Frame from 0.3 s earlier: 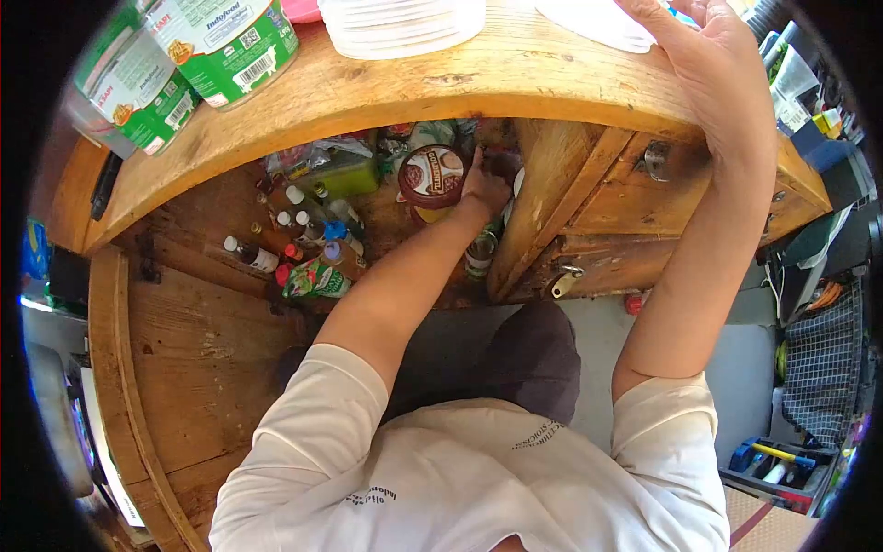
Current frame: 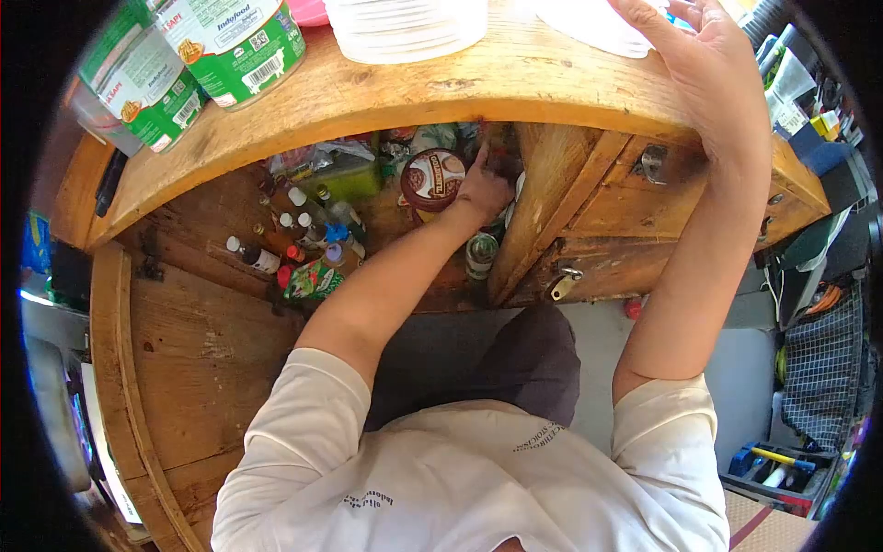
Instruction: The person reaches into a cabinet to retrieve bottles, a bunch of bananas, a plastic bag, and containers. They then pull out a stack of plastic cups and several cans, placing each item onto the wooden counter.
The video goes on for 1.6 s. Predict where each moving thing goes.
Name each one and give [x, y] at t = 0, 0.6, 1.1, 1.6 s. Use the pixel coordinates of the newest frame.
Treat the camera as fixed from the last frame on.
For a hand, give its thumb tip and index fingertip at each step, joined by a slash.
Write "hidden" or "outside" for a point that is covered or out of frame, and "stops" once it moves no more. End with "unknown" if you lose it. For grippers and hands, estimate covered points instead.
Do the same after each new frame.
left hand: [502, 193]/[506, 182] [491, 231]/[492, 225] [486, 233]/[493, 220] [484, 270]/[467, 242]

